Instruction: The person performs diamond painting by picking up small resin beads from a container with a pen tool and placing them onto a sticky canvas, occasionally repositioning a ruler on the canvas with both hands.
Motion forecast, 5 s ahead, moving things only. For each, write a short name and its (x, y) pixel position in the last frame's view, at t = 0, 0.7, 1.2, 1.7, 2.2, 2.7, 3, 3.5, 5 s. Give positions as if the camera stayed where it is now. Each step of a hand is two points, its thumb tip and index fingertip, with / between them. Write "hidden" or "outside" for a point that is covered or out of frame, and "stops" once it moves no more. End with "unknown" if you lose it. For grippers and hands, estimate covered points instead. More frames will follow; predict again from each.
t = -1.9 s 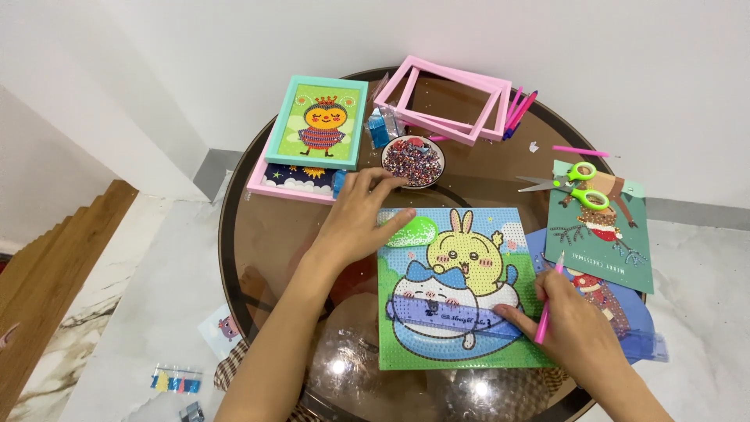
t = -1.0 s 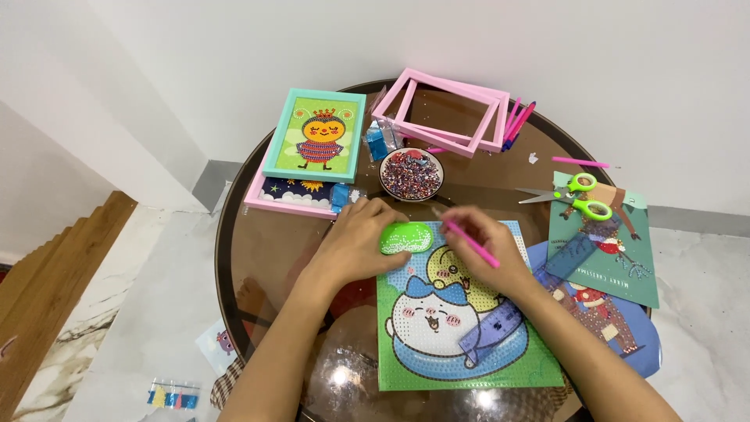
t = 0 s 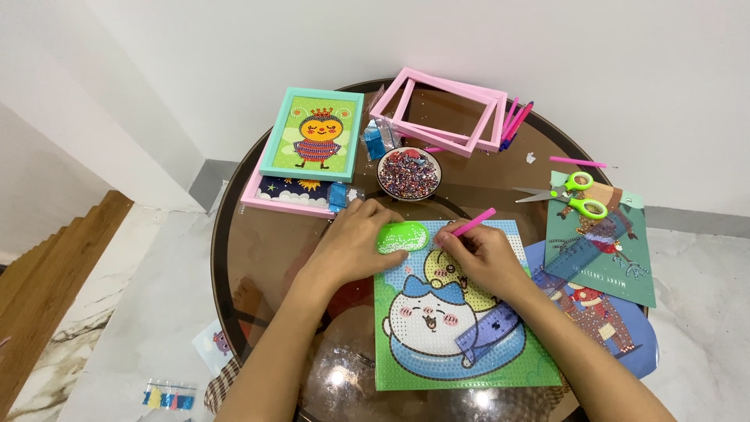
pink diamond painting pen: (466, 227) (465, 224) (462, 222) (455, 226) (455, 228) (481, 208) stops
left hand: (401, 255)/(397, 223) (399, 254)/(396, 222) (398, 254)/(395, 222) (397, 253)/(395, 221) (398, 252)/(396, 220) (424, 257)/(424, 250) (424, 257)/(422, 253) (419, 249)/(418, 246) (429, 247)/(428, 246)
right hand: (445, 239)/(437, 243) (446, 238)/(436, 242) (442, 238)/(434, 243) (441, 240)/(432, 247) (438, 240)/(431, 249) (461, 214)/(448, 224) stops

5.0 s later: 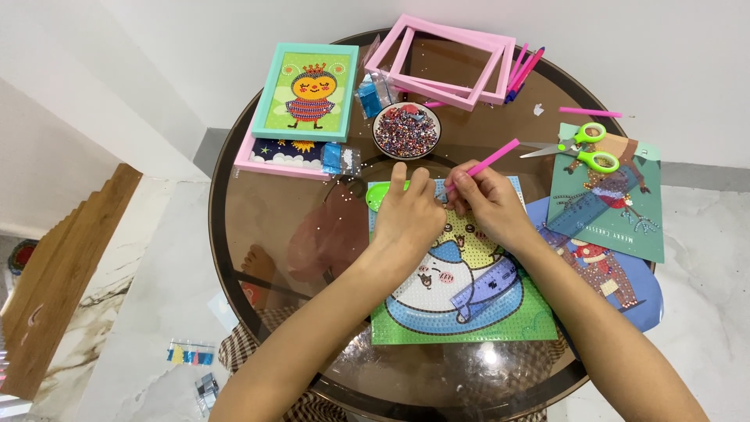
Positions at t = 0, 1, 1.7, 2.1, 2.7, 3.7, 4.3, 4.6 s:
pink diamond painting pen: (480, 166) (481, 167) (479, 167) (479, 169) (462, 188) stops
left hand: (427, 208)/(426, 207) (425, 209)/(425, 210) (417, 221)/(421, 201) (415, 221)/(419, 210) (408, 230)/(411, 228) stops
right hand: (459, 174)/(446, 184) (460, 175)/(448, 185) (459, 176)/(446, 187) (458, 176)/(446, 186) (444, 206)/(447, 197) (440, 210)/(450, 201) (444, 205)/(453, 197) (440, 210)/(449, 202)

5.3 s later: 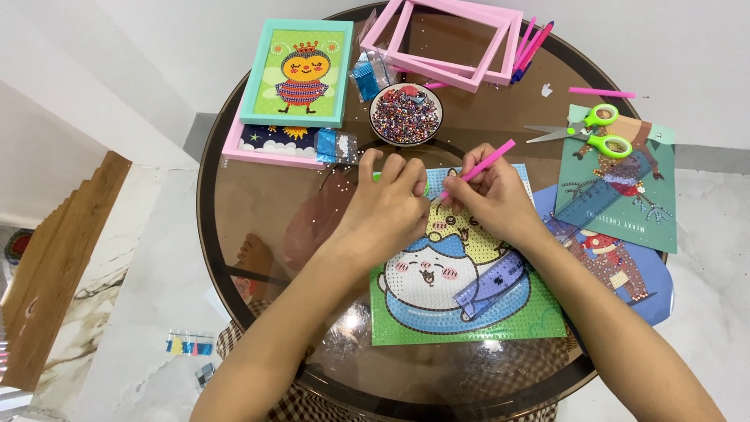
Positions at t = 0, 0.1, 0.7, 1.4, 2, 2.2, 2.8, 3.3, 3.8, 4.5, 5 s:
pink diamond painting pen: (476, 171) (476, 171) (489, 157) (479, 171) (492, 158) (500, 154) (546, 141) (505, 151) (460, 186) (460, 186) (455, 191)
green bead tray: (387, 179) (387, 179) (387, 179) (387, 179) (387, 179) (387, 179) (387, 179) (409, 175) (392, 185) (384, 191) (387, 190)
left hand: (414, 212)/(411, 213) (416, 207)/(416, 209) (414, 192)/(420, 202) (420, 207)/(417, 208) (386, 174)/(385, 179) (391, 169)/(386, 176) (437, 132)/(443, 134) (397, 210)/(392, 164) (398, 220)/(397, 182) stops
right hand: (451, 184)/(462, 176) (451, 182)/(462, 175) (465, 163)/(478, 158) (456, 180)/(465, 175) (468, 162)/(482, 158) (480, 154)/(494, 149) (528, 126)/(544, 132) (475, 153)/(472, 144) (436, 196)/(431, 194) stops

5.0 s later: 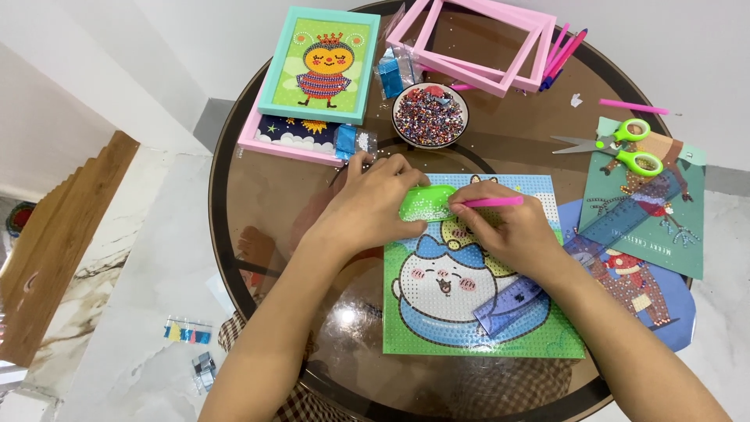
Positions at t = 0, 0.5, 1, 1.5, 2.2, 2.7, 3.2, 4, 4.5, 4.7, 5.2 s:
pink diamond painting pen: (484, 203) (486, 201) (485, 200) (486, 198) (487, 198) (489, 197) (498, 187) (456, 284) (454, 288) (453, 289) (537, 235)
right hand: (459, 208)/(453, 206) (463, 205)/(456, 204) (464, 203)/(458, 203) (466, 203)/(459, 203) (466, 203)/(460, 201) (467, 202)/(460, 200) (473, 197)/(464, 197) (431, 298)/(416, 296) (429, 301)/(416, 300) (429, 302)/(417, 300) (488, 253)/(474, 249)

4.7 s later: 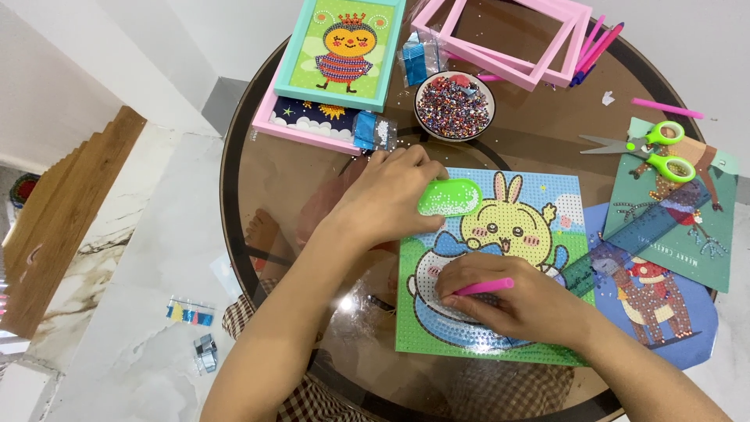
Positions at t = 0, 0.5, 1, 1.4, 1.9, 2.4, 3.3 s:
pink diamond painting pen: (476, 288) (571, 238) (687, 280) (679, 271) (706, 284) (632, 317) (713, 221)
translucent blue ruler: (599, 259) (599, 259) (610, 264) (614, 281) (628, 285) (597, 311) (694, 209)
left hand: (436, 222)/(438, 177) (437, 221)/(436, 181) (447, 205)/(442, 141) (423, 168)/(418, 124) (446, 245)/(462, 218) (376, 323)/(391, 304) (442, 245)/(441, 179)
right hand: (450, 300)/(438, 298) (517, 254)/(503, 249) (677, 311)/(655, 289) (649, 301)/(668, 300) (673, 315)/(687, 308) (607, 339)/(585, 317) (686, 232)/(679, 206)

